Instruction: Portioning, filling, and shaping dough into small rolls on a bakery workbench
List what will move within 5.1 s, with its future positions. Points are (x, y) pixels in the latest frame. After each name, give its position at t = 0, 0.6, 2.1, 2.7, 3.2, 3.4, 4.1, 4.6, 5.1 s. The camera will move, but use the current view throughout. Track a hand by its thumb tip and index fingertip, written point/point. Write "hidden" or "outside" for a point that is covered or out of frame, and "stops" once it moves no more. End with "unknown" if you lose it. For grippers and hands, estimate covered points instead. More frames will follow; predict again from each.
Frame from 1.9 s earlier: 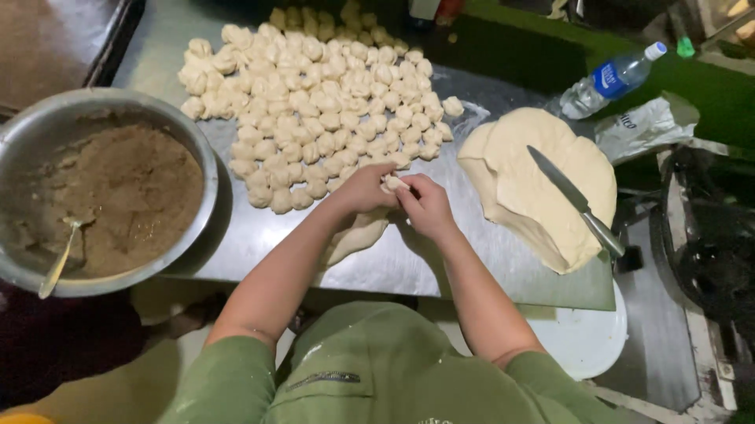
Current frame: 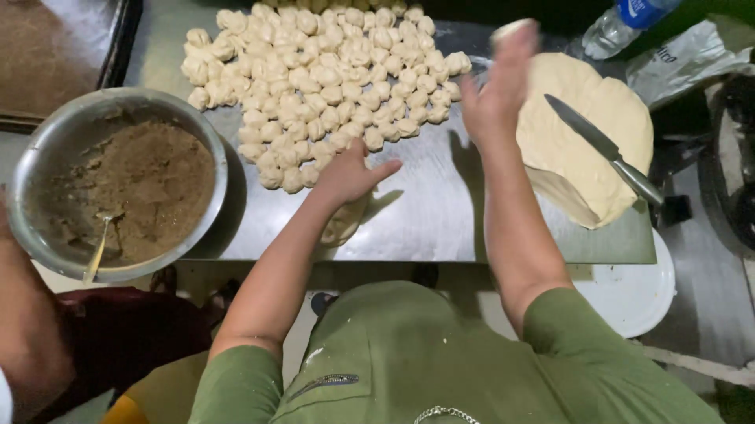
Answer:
strip of dough: (344, 221) hidden hidden (365, 208) (401, 197) (406, 187) (385, 226) (399, 217) (411, 210)
left hand: (401, 165)/(369, 154) (404, 167)/(393, 186) (378, 178)/(372, 183) (401, 201)/(368, 218) (431, 202)/(385, 179) (423, 201)/(382, 151) (400, 244)/(369, 180) (438, 212)/(436, 215) (468, 179)/(453, 195)
right hand: (468, 92)/(506, 71) (381, 159)/(397, 154) (389, 200)/(392, 209) (488, 14)/(472, 6) outside (417, 77)/(407, 73) (390, 214)/(379, 209) (424, 208)/(435, 195) (462, 181)/(459, 194)

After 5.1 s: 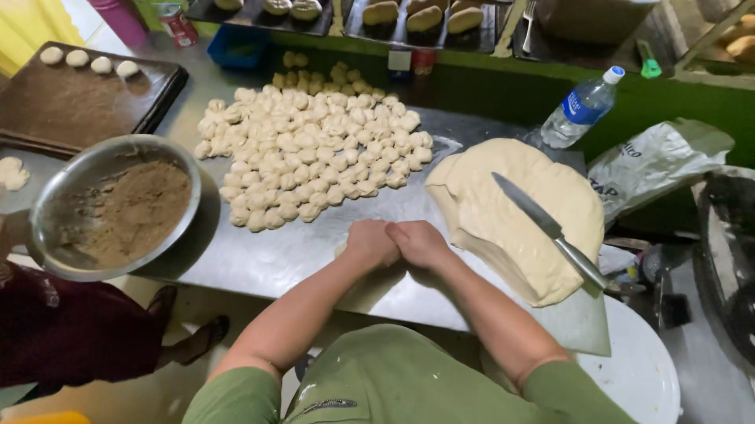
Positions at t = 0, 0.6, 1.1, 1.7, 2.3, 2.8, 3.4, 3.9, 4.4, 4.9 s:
strip of dough: (343, 249) (361, 244) (354, 236) (338, 252) (350, 224) (342, 223) (332, 222) (338, 216) (333, 197) (318, 203)
small dough piece: hidden hidden hidden hidden hidden hidden (390, 60) (348, 72) hidden hidden
left hand: (396, 227)/(388, 242) (376, 212)/(348, 218) (369, 239)/(363, 211) (364, 218)/(352, 217) (358, 221)/(346, 186) (372, 205)/(370, 223) (344, 194)/(328, 192) (343, 232)/(341, 228) (341, 199)/(328, 204) (324, 214)/(314, 177)
right hand: (387, 227)/(393, 242) (479, 101)/(514, 76) (358, 230)/(350, 219) (357, 269)/(361, 267) (361, 208)/(360, 203) (361, 200)/(369, 211) (393, 118)/(397, 84) (342, 207)/(340, 196) (378, 182)/(370, 186) (325, 200)/(321, 195)

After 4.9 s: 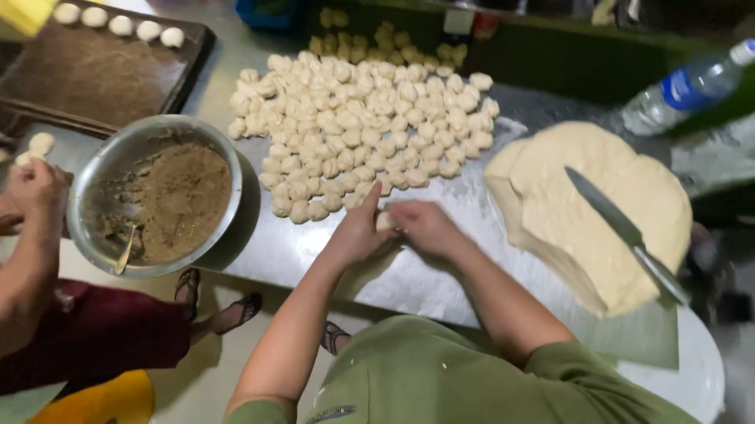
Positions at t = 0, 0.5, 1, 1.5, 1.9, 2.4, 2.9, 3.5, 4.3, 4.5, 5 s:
strip of dough: (385, 221) (377, 225) (369, 228) (361, 224) (353, 246) (343, 271) (377, 253) (365, 265) (348, 282) (351, 280) (360, 279)
left hand: (394, 237)/(380, 190) (402, 206)/(399, 211) (396, 231)/(367, 219) (373, 237)/(369, 205) (404, 200)/(393, 215) (366, 264)/(347, 280) (394, 265)/(354, 221) (420, 268)/(411, 272) (361, 271)/(349, 272) (370, 288)/(343, 262) (371, 282)/(373, 272)
right hand: (392, 218)/(387, 210) (394, 200)/(404, 217) (485, 83)/(516, 47) (368, 227)/(365, 215) (397, 195)/(396, 208) (472, 63)/(492, 40) (424, 197)/(403, 184) (403, 257)/(411, 235) (535, 96)/(570, 78) (448, 178)/(451, 168) (357, 282)/(351, 267)

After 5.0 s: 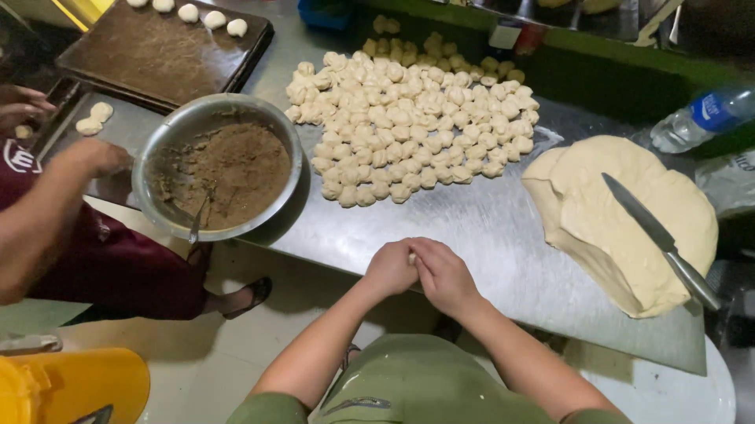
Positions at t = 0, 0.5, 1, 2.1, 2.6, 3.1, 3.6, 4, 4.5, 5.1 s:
steel kitchen knife: (662, 239) (662, 239) (662, 239) (686, 284) (726, 299) (659, 314) (570, 185) (576, 223) (622, 314) (639, 228)
strip of dough: (413, 258) (399, 271) (385, 285) (488, 380) (607, 305) hidden hidden hidden hidden hidden
strip of dough: hidden hidden hidden hidden hidden hidden hidden (554, 223) (479, 261) (463, 266)
left hand: (422, 263)/(422, 255) (434, 223)/(424, 227) (404, 273)/(395, 288) (503, 389)/(484, 377) (615, 309)/(601, 285) (592, 198)/(580, 188) (552, 198)/(550, 185) (537, 220)/(542, 208) (448, 268)/(444, 254) (468, 278)/(461, 255)
right hand: (415, 258)/(409, 244) (444, 275)/(448, 279) (542, 111)/(572, 83) (705, 312)/(676, 312) (722, 339)/(710, 335) (678, 335)/(679, 343) (584, 198)/(590, 199) (600, 242)/(600, 243) (666, 346)/(670, 346) (473, 301)/(475, 266)

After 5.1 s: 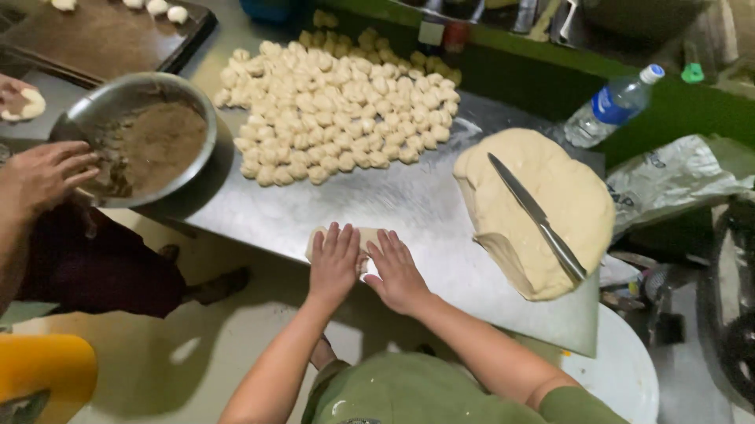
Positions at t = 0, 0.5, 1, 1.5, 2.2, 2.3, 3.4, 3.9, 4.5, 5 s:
strip of dough: (360, 241) (342, 218) (347, 197) (354, 220) (360, 224) (354, 218) (233, 175) (231, 199) (240, 203) (236, 194)
left hand: (364, 253)/(359, 230) (341, 217)/(336, 206) (344, 183)/(342, 148) (360, 223)/(348, 186) (330, 219)/(307, 180) (312, 184)/(285, 152) (246, 188)/(247, 173) (232, 188)/(228, 193) (235, 189)/(229, 158) (205, 158)/(221, 169)
right hand: (366, 275)/(372, 242) (349, 228)/(352, 219) (352, 179)/(383, 159) (358, 224)/(373, 198) (384, 221)/(402, 189) (390, 197)/(412, 167) (228, 174)/(232, 163) (208, 203)/(227, 210) (218, 171)/(211, 164) (179, 158)/(220, 167)

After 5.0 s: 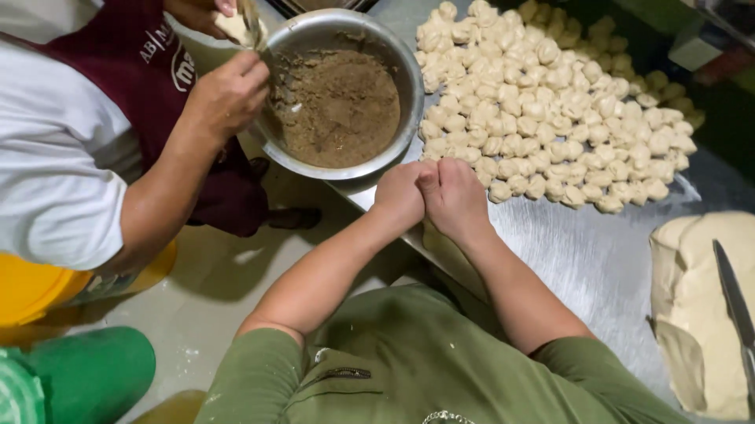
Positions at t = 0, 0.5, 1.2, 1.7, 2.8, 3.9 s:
strip of dough: (444, 216) (446, 208) (439, 175) (414, 222) (400, 232) (416, 226)
left hand: (436, 174)/(438, 184) (458, 193)/(436, 163) (442, 201)/(444, 203) (449, 185)/(415, 167) (455, 165)/(410, 157) (469, 194)/(422, 192)
right hand: (419, 173)/(438, 181) (446, 107)/(445, 79) (435, 187)/(445, 171) (442, 178)/(449, 154) (599, 109)/(658, 123) (636, 44)/(653, 63)

